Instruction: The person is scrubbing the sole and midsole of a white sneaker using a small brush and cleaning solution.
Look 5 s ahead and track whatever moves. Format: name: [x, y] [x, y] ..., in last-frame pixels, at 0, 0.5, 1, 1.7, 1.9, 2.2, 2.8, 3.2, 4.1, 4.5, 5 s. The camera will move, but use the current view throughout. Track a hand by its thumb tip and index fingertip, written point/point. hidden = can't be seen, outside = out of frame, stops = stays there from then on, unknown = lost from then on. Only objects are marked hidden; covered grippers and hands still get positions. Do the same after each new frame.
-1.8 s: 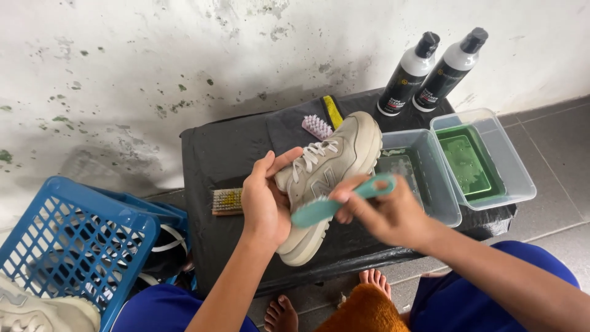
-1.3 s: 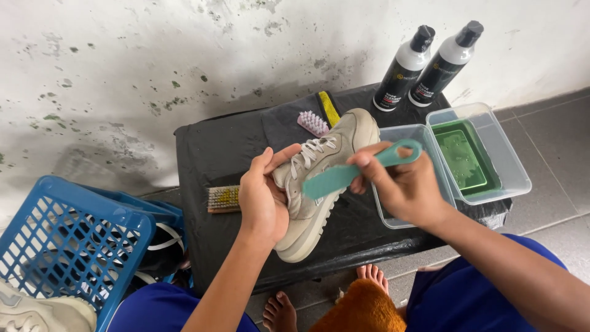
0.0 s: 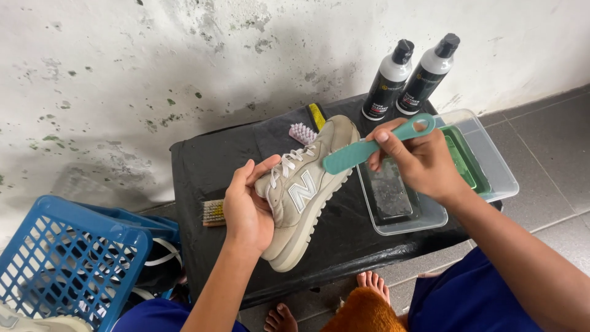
teal scrub brush: [378, 145] [356, 181] [382, 135] [390, 130] [363, 163] [363, 165] [371, 153] [358, 165] [338, 183] [334, 184] [413, 141]
right hand: [379, 130]/[369, 139] [352, 176]/[345, 178] [388, 120]/[374, 130] [394, 114]/[380, 124] [365, 150]/[357, 159] [362, 152]/[356, 161] [371, 138]/[363, 148] [361, 147]/[350, 160] [336, 176]/[327, 180] [331, 175]/[323, 179] [413, 129]/[405, 144]

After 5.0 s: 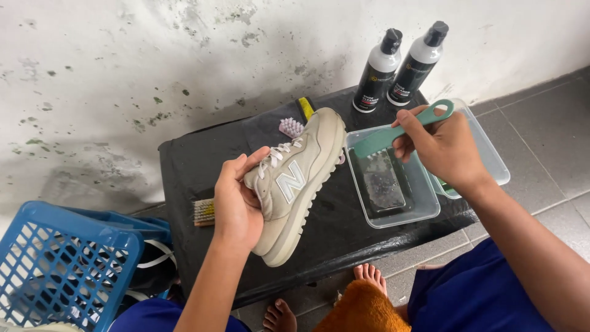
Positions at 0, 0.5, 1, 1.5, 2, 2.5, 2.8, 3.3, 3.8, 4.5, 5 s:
teal scrub brush: [402, 128] [387, 142] [340, 166] [335, 166] [317, 199] [333, 166] [330, 163] [333, 151] [328, 161] [337, 156] [322, 192]
left hand: [239, 161]/[267, 151] [261, 166]/[274, 148] [272, 166]/[284, 157] [274, 168]/[283, 156] [270, 168]/[279, 156] [254, 158]/[280, 158] [248, 156]/[280, 160] [248, 155]/[283, 165] [238, 153]/[283, 159] stops
right hand: [401, 116]/[394, 132] [383, 132]/[383, 147] [343, 157]/[333, 164] [333, 158]/[326, 164] [315, 198]/[309, 201] [332, 157]/[325, 163] [327, 153]/[321, 162] [336, 136]/[324, 146] [327, 146]/[319, 158] [339, 143]/[330, 153] [321, 184]/[314, 191]

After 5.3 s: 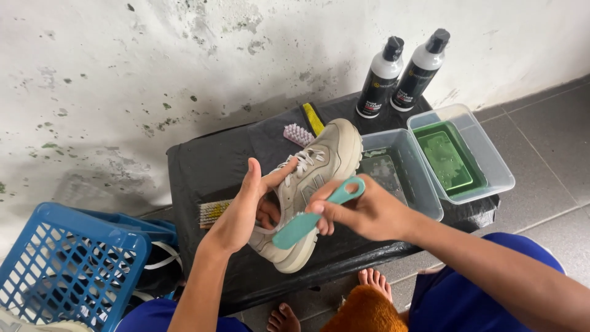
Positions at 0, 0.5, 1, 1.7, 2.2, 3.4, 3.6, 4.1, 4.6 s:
teal scrub brush: [319, 213] [335, 166] [318, 210] [390, 153] [396, 148] [347, 180] [349, 166] [340, 174] [330, 192]
left hand: [249, 159]/[290, 164] [252, 161]/[290, 164] [247, 162]/[287, 166] [243, 160]/[290, 162] [236, 160]/[287, 159] [291, 195]/[290, 155] [291, 192]/[286, 152] [288, 189]/[287, 150] [289, 195]/[286, 155]
right hand: [316, 210]/[309, 212] [338, 154]/[329, 162] [316, 203]/[310, 209] [388, 138]/[379, 151] [391, 141]/[390, 150] [343, 182]/[338, 182] [346, 165]/[339, 166] [342, 171]/[333, 172] [330, 189]/[323, 188]

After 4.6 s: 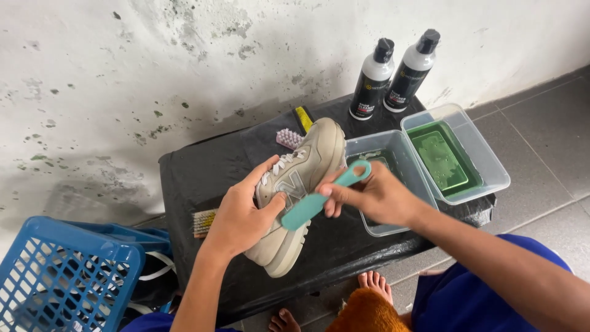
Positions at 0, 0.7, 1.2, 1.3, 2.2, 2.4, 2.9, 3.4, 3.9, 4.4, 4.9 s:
teal scrub brush: [325, 196] [340, 169] [329, 189] [337, 173] [331, 188] [339, 179] [339, 181] [354, 154] [341, 178] [367, 139] [352, 160]
right hand: [325, 193]/[318, 192] [339, 162]/[333, 167] [329, 183]/[323, 189] [337, 167]/[330, 171] [330, 184]/[323, 186] [340, 172]/[333, 176] [337, 179]/[332, 180] [353, 146]/[346, 150] [337, 173]/[333, 178] [365, 128]/[359, 138] [350, 154]/[343, 158]

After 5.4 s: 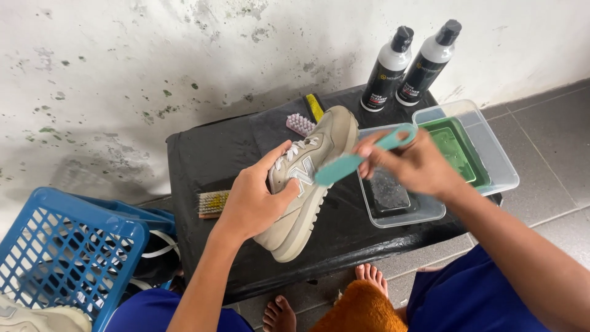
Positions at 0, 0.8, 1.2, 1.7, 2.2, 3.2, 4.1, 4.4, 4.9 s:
off-white sneaker: [306, 181] [306, 181] [305, 182] [307, 181] [307, 181] [305, 181] [308, 181] [310, 179] [290, 142]
teal scrub brush: [364, 155] [351, 173] [351, 169] [382, 125] [371, 137] [343, 176] [324, 208] [327, 209] [419, 131]
left hand: [295, 186]/[290, 144] [293, 185]/[290, 144] [294, 185]/[289, 143] [296, 187]/[291, 144] [294, 187]/[287, 143] [281, 170]/[291, 143] [269, 156]/[291, 144] [266, 154]/[288, 146] [219, 152]/[253, 120]
right hand: [364, 150]/[357, 155] [348, 172]/[341, 172] [350, 165]/[343, 168] [385, 109]/[375, 119] [368, 126]/[360, 128] [343, 165]/[339, 176] [324, 204]/[318, 210] [327, 205]/[321, 211] [417, 117]/[407, 132]

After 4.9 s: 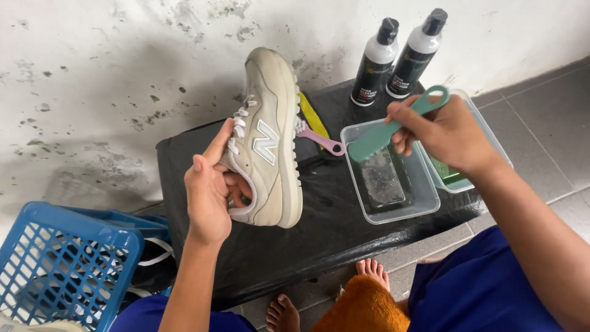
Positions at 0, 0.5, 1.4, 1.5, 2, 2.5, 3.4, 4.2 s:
teal scrub brush: [398, 124] [382, 134] [306, 182] [315, 153] [298, 181] [309, 152] [314, 148] [294, 196]
left hand: [193, 158]/[231, 123] [216, 149]/[244, 128] [223, 147]/[247, 127] [222, 150]/[247, 127] [225, 148]/[247, 124] [228, 149]/[246, 121] [227, 153]/[246, 124] [229, 148]/[252, 127]
right hand: [394, 110]/[387, 126] [375, 127]/[374, 134] [301, 182]/[299, 183] [313, 149]/[309, 153] [296, 179]/[290, 180] [307, 146]/[300, 148] [309, 142]/[303, 146] [287, 196]/[280, 196]

